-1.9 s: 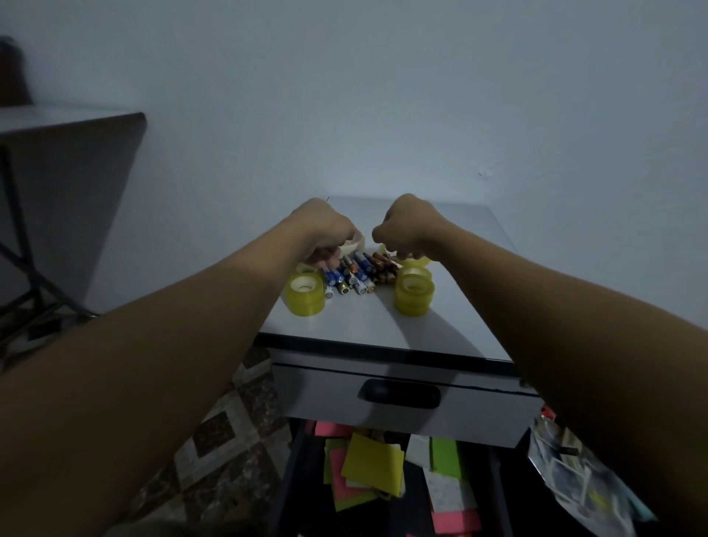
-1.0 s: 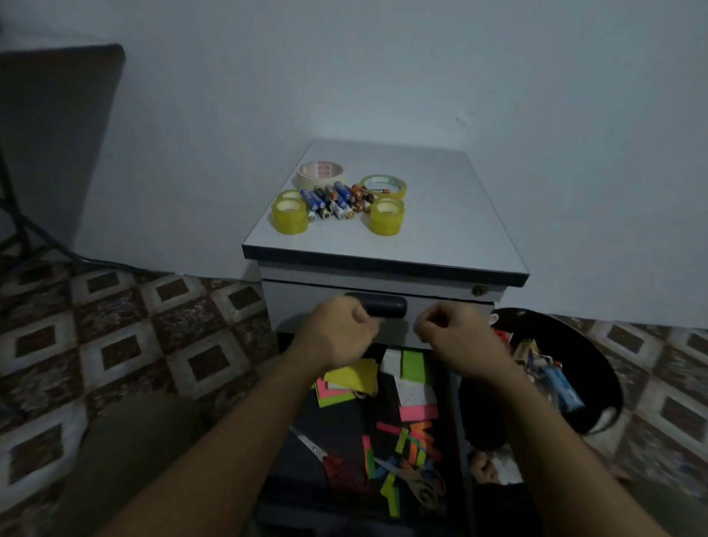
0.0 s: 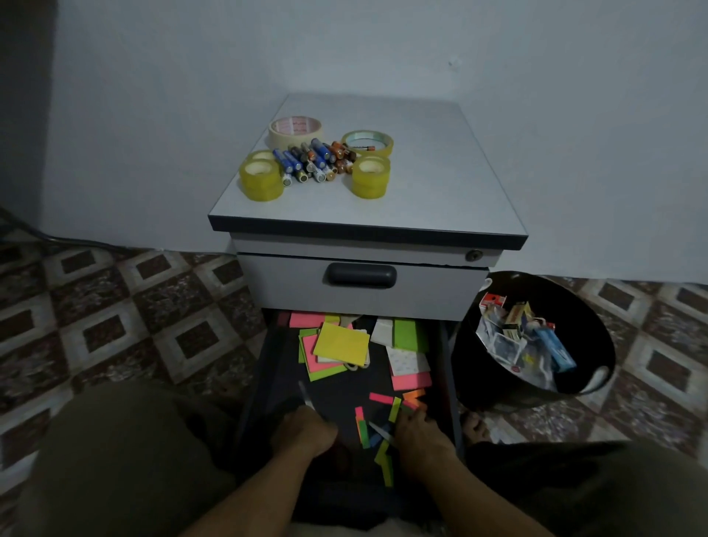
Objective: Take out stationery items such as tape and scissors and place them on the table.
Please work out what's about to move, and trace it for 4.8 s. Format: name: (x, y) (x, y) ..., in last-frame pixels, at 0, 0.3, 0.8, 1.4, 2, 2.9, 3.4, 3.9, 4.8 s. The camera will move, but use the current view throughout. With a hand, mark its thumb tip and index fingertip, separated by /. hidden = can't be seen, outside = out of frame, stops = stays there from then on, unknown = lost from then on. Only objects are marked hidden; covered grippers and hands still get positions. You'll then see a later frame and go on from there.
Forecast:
red-handled scissors: (323, 432) (325, 441) (324, 444) (340, 380) (395, 199) (418, 164) (417, 163) (417, 155) (417, 155)
cream-handled scissors: (400, 443) (400, 440) (393, 424) (407, 376) (509, 215) (464, 147) (457, 146) (457, 153) (457, 153)
left hand: (335, 419)/(320, 426) (339, 424)/(322, 425) (341, 421)/(330, 435) (363, 360)/(337, 367) (412, 189)/(386, 198) (432, 149)/(421, 136) (434, 136)/(420, 132) (414, 117)/(406, 122) (326, 346)/(316, 354)
right hand: (402, 438)/(410, 406) (393, 453)/(408, 415) (379, 437)/(398, 410) (387, 388)/(410, 385) (492, 231)/(505, 236) (457, 148)/(475, 157) (454, 148)/(465, 161) (470, 148)/(474, 150) (378, 360)/(384, 373)

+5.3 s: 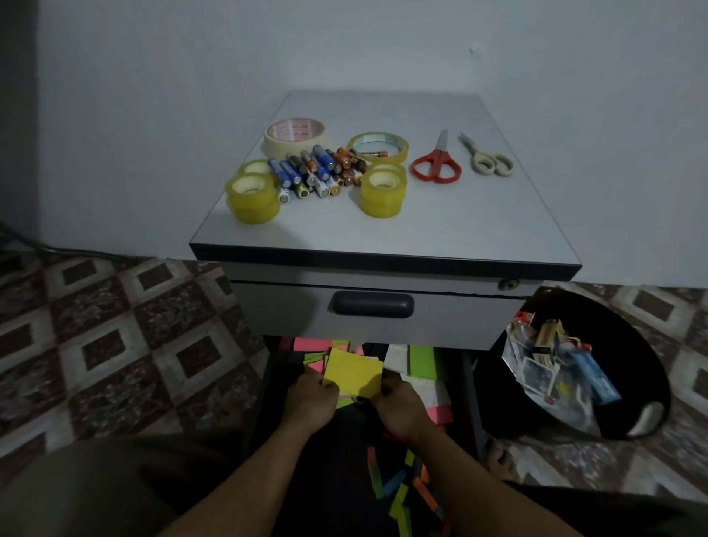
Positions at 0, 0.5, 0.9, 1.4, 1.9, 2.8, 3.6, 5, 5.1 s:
cream-handled scissors: hidden (365, 381) (365, 381) (377, 385) (386, 396) (405, 429) (402, 441) (399, 427) (405, 424)
small white-handled scissors: hidden hidden hidden hidden (355, 357) (361, 393) (358, 402) stops
yellow sticky note pads with white backs: (354, 374) (333, 456) (320, 513) stops
pink sticky note pad: (315, 367) (315, 367) (329, 375) (306, 385) (300, 396) stops
lime green sticky note pads: (341, 402) (341, 402) (324, 360) (319, 362) (322, 365) (324, 378) stops
left hand: (330, 386)/(326, 396) (310, 428)/(306, 414) (317, 420)/(338, 377) (340, 402)/(362, 367) (351, 407)/(353, 391) (363, 409)/(355, 380) (359, 402)/(355, 380) (356, 434)/(335, 408) (357, 430)/(335, 404)
right hand: (375, 398)/(373, 401) (377, 427)/(374, 437) (370, 430)/(357, 383) (379, 431)/(372, 383) (385, 435)/(383, 397) (395, 434)/(413, 425) (395, 441)/(418, 433) (395, 433)/(416, 422) (405, 436)/(421, 425)

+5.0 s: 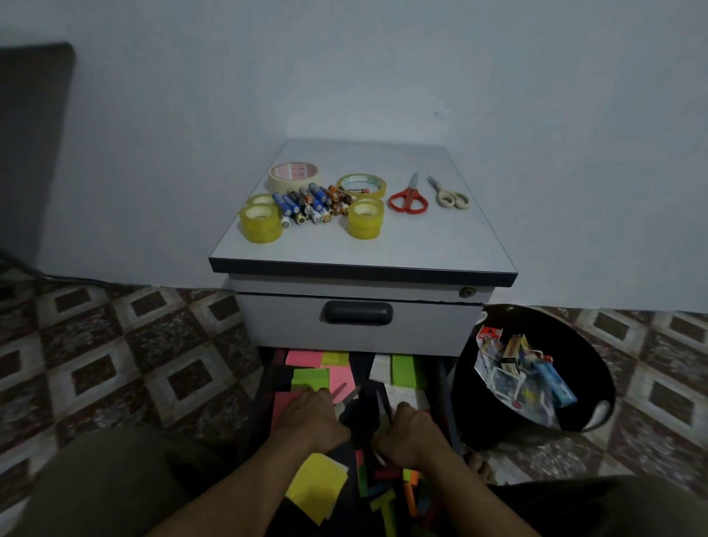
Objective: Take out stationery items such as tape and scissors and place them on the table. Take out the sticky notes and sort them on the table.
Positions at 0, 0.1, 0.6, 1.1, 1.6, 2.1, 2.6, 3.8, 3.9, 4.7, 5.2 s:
cream-handled scissors: (383, 424) (387, 420) (410, 393) (466, 265) (466, 187) (445, 191) stops
small white-handled scissors: (338, 407) (343, 403) (357, 366) (379, 232) (419, 168) (412, 201) (409, 193) stops
yellow sticky note pads with white backs: (316, 486) (316, 486) (316, 486) (316, 486) (316, 486) (316, 486) (316, 486) (316, 486) (316, 486) (330, 472) (332, 457)
left hand: (344, 432)/(325, 411) (345, 427)/(326, 406) (363, 390)/(338, 372) (387, 258)/(360, 243) (427, 183)/(401, 172) (429, 194)/(412, 187) (423, 173)/(404, 167) (328, 417)/(310, 422) (318, 450)/(309, 449) (329, 497)/(329, 432) (337, 484)/(325, 422)
right hand: (378, 428)/(397, 420) (388, 428)/(402, 421) (405, 410)/(422, 399) (468, 284)/(479, 277) (465, 196)/(477, 201) (440, 192)/(459, 195) (455, 180)/(464, 183) (387, 403)/(389, 408) (385, 434)/(389, 437) (383, 448)/(391, 406) (394, 443)/(406, 406)

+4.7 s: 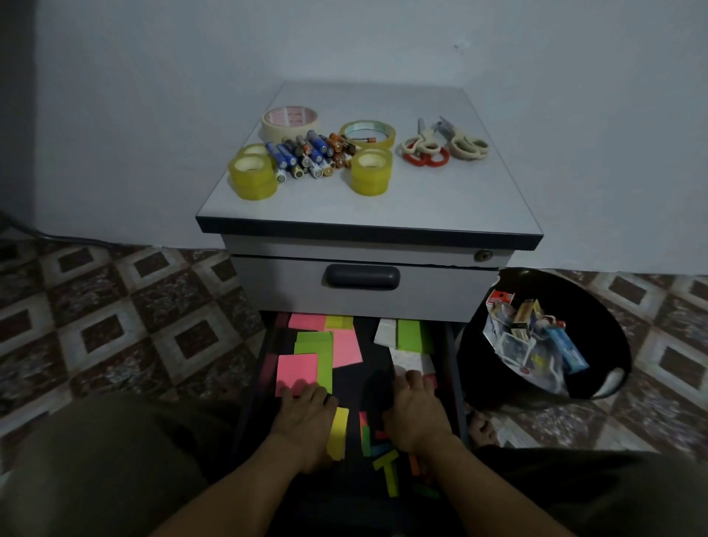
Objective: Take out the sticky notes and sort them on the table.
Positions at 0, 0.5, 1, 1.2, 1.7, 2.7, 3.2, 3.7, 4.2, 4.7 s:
yellow sticky note pads with white backs: (333, 434) (333, 413) (337, 408) (333, 405) (332, 400) (318, 404) (310, 410) (305, 420) (300, 428) (308, 421)
white patterned sticky note pad: (410, 362) (409, 360) (392, 376) (392, 376) (392, 376) (376, 377) (384, 390) (346, 404) (322, 425) (327, 428)
bright pink sticky note pad: (427, 382) (408, 385) (425, 378) (421, 373) (423, 375) (416, 375) (413, 375) (378, 405) (385, 406) (379, 409)
green sticky note pad: (413, 335) (413, 335) (407, 349) (409, 346) (409, 346) (404, 350) (394, 352) (361, 360) stops
left hand: (332, 456)/(332, 394) (340, 444)/(328, 385) (343, 442)/(328, 377) (339, 441)/(325, 382) (321, 386)/(326, 394) (315, 410)/(310, 399) (311, 410)/(314, 402) (334, 397)/(339, 396) (316, 412)/(315, 408) (311, 412)/(305, 391)
right hand: (386, 411)/(396, 370) (398, 406)/(411, 370) (388, 409)/(397, 381) (385, 410)/(389, 367) (393, 403)/(395, 376) (382, 386)/(415, 384) (399, 396)/(398, 397) (362, 418)/(362, 407) (383, 409)/(375, 407) (391, 403)/(387, 388)

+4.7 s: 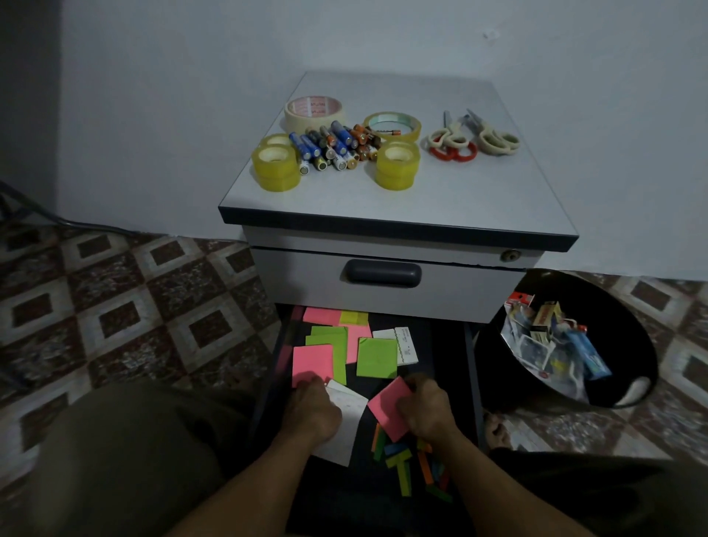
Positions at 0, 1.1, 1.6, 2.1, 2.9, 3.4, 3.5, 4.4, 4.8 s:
yellow sticky note pads with white backs: (332, 421) (334, 404) (334, 403) (335, 419) (332, 402) (338, 347) (341, 325) (462, 199) (455, 204)
white patterned sticky note pad: (340, 424) (335, 417) (334, 413) (339, 413) (351, 390) (365, 335) (372, 313) (474, 180) (470, 184)
bright pink sticky note pad: (393, 407) (372, 361) (375, 364) (380, 376) (418, 386) (453, 339) (469, 320) (537, 185) (525, 191)
green sticky note pad: (377, 358) (357, 358) (362, 353) (377, 365) (417, 358) (445, 307) (461, 284) hidden hidden
left hand: (325, 407)/(319, 386) (330, 391)/(315, 381) (325, 391)/(321, 382) (318, 400)/(333, 381) (339, 383)/(344, 354) (349, 320)/(351, 291) (355, 294)/(355, 261) (460, 152)/(451, 149) (460, 153)/(456, 131)
right hand: (406, 402)/(402, 386) (368, 379)/(373, 328) (375, 359)/(378, 341) (393, 386)/(387, 360) (428, 374)/(427, 371) (468, 321)/(467, 328) (488, 303)/(487, 310) (562, 172)/(565, 177) (543, 181)/(559, 192)

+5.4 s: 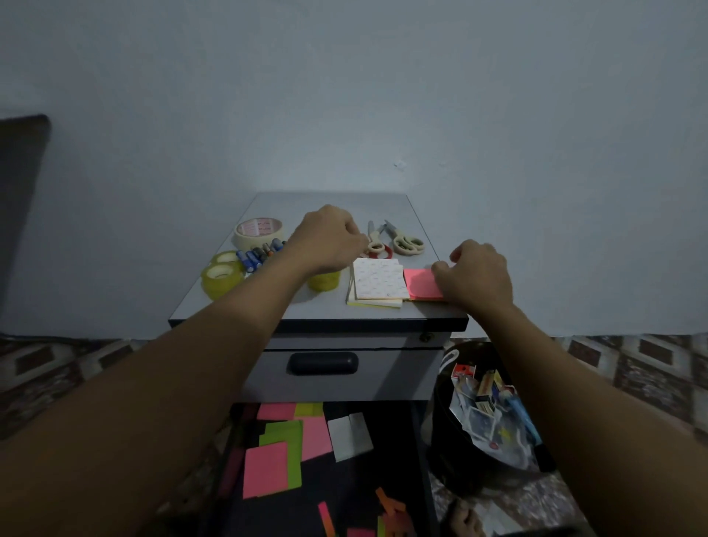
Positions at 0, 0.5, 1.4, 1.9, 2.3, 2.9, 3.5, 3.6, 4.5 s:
small white-backed sticky note pads: (351, 436) (351, 436) (348, 423) (356, 430) (366, 453) (360, 474) (360, 464) (355, 452) (296, 440)
pink sticky note pad: (265, 469) (265, 469) (265, 469) (274, 480) (276, 509) (277, 517) (279, 525) stops
lime green sticky note pads: (285, 441) (285, 441) (285, 441) (292, 449) (294, 476) (293, 484) (295, 485) (295, 485) (289, 484)
small pink sticky note pad: (277, 412) (277, 412) (275, 412) (275, 417) (282, 425) (289, 436) (289, 436) (289, 436) (276, 426)
small yellow sticky note pads: (310, 410) (310, 410) (310, 410) (303, 412) (313, 421) (323, 432) stops
light pink sticky note pad: (315, 437) (315, 437) (315, 437) (306, 435) (310, 457) (310, 466) stops
left hand: (362, 233)/(357, 238) (302, 309)/(302, 323) (292, 449)/(292, 404) (290, 461)/(296, 415) (293, 492)/(301, 437) (292, 525)/(270, 461) (295, 535)/(277, 453) (295, 535)/(280, 455) (296, 530)/(260, 453)
right hand: (436, 264)/(450, 264) (385, 322)/(388, 333) (323, 468)/(333, 417) (312, 458)/(311, 416) (317, 492)/(317, 439) (356, 492)/(374, 445) (360, 466)/(365, 455) (353, 457)/(359, 447) (290, 442)/(304, 415)

